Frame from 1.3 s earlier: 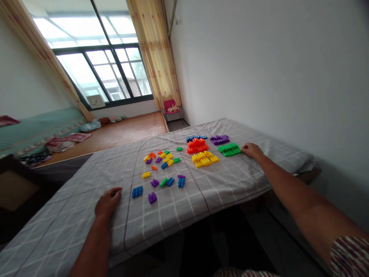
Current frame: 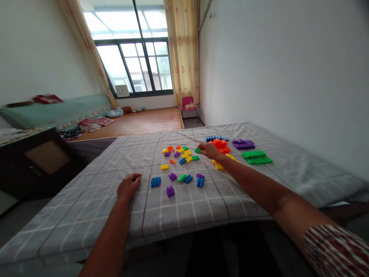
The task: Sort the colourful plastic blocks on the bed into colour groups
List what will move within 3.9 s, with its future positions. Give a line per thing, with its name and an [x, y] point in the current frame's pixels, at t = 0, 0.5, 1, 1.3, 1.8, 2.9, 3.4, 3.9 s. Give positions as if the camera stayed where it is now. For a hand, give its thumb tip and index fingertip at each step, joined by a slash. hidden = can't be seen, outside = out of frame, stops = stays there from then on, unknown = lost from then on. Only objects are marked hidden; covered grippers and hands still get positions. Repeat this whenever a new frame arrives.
green plastic block: [198, 151] [267, 151] [266, 157] hidden hidden hidden hidden hidden
green plastic block: [185, 148] [185, 148] [185, 148] [185, 148] [185, 148] [265, 156] hidden hidden
right hand: [199, 152]/[198, 150] [271, 152]/[272, 152] [270, 157]/[271, 158] [236, 146]/[234, 145] [186, 148]/[187, 148] [266, 155]/[268, 157] [240, 150]/[240, 151] [193, 160]/[191, 156]

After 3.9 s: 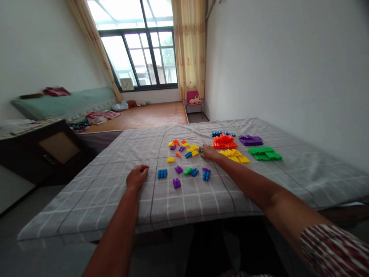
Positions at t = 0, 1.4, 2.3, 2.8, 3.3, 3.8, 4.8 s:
green plastic block: [188, 171] [188, 171] [253, 149] [254, 149] [252, 159] [252, 159] [259, 155]
right hand: [198, 153]/[197, 150] [227, 152]/[223, 151] [253, 146]/[254, 145] [258, 152]/[260, 152] [252, 159]/[253, 158] [255, 162]/[248, 157] [258, 158]/[256, 150]

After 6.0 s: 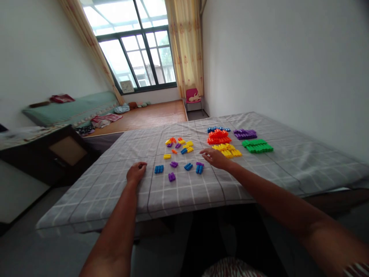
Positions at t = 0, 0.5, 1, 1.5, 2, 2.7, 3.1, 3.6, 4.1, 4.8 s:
blue two-stud block: [189, 166] [189, 166] [189, 166] [189, 166] [189, 166] [186, 167] [198, 145] [225, 126] hidden hidden
blue two-stud block: [199, 169] [199, 169] [199, 169] [199, 169] [199, 169] [199, 169] [199, 169] [199, 169] [199, 169] [201, 137]
left hand: [143, 166]/[144, 165] [143, 167]/[144, 166] [143, 167]/[144, 166] [146, 158]/[149, 155] stops
right hand: [215, 149]/[212, 147] [191, 156]/[189, 155] [196, 152]/[194, 152] [197, 153]/[195, 152] [197, 152]/[195, 152] [183, 171]/[187, 165] [200, 149]/[196, 143] [226, 129]/[222, 124] unknown

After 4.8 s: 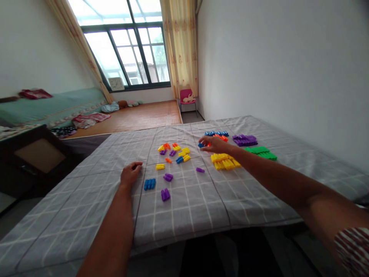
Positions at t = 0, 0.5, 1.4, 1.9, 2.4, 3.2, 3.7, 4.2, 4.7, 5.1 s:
blue two-stud block: [202, 145] [224, 134] hidden hidden hidden hidden hidden hidden hidden hidden
blue two-stud block: [180, 160] [180, 160] [180, 161] [188, 150] [219, 131] hidden hidden hidden hidden hidden
blue three-stud block: [150, 184] [150, 184] [150, 184] [150, 184] [150, 184] [150, 184] [181, 142] [223, 132] hidden hidden
right hand: [203, 151]/[199, 145] [221, 132]/[223, 131] [178, 161]/[173, 160] [188, 152]/[185, 150] [216, 131]/[217, 130] [158, 181]/[148, 187] [184, 141]/[182, 139] [223, 130]/[225, 131] [203, 130]/[202, 130] [186, 153]/[185, 152]

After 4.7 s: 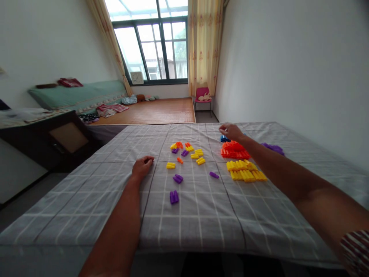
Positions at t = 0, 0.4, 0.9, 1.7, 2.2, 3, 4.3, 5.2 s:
joined yellow blocks: [197, 154] [196, 156] [250, 159] [197, 172] [178, 171] [182, 173] [175, 172] [240, 173]
left hand: [152, 161]/[154, 159] [152, 161]/[154, 159] [152, 160]/[154, 158] [156, 158]/[160, 155] [173, 170]/[175, 166] [177, 175]/[178, 170] [172, 170]/[174, 161] [163, 159]/[163, 155]
right hand: [221, 133]/[220, 132] [200, 155]/[198, 153] [258, 158]/[260, 157] [202, 172]/[203, 169] [184, 171]/[184, 168] [189, 172]/[187, 168] [183, 179]/[177, 167] [240, 176]/[238, 170]

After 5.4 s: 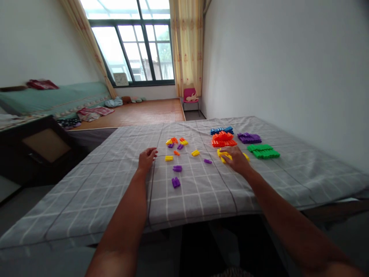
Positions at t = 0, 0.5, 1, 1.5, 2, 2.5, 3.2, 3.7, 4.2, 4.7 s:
yellow plastic block: [184, 142] [184, 142] [172, 148] [202, 152] [240, 154] hidden hidden hidden hidden hidden
orange plastic block: [182, 139] [182, 139] [167, 149] [160, 153] [164, 155] [170, 160] [227, 150] hidden hidden hidden
orange plastic block: [175, 140] [175, 140] [175, 140] [175, 140] [175, 140] [175, 140] [175, 140] [175, 140] [173, 142] [180, 148]
left hand: [157, 150]/[157, 149] [159, 154]/[160, 152] [163, 152]/[163, 147] [160, 153]/[161, 151] [164, 155]/[163, 152] [167, 159]/[167, 150] [164, 153]/[164, 150] stops
right hand: [222, 156]/[219, 152] [186, 144]/[186, 143] [172, 151]/[170, 147] [205, 150]/[205, 147] [243, 149]/[244, 150] [175, 165]/[168, 158] [226, 155]/[224, 148] [215, 155]/[211, 150] [172, 142]/[168, 137] [172, 147]/[172, 142]

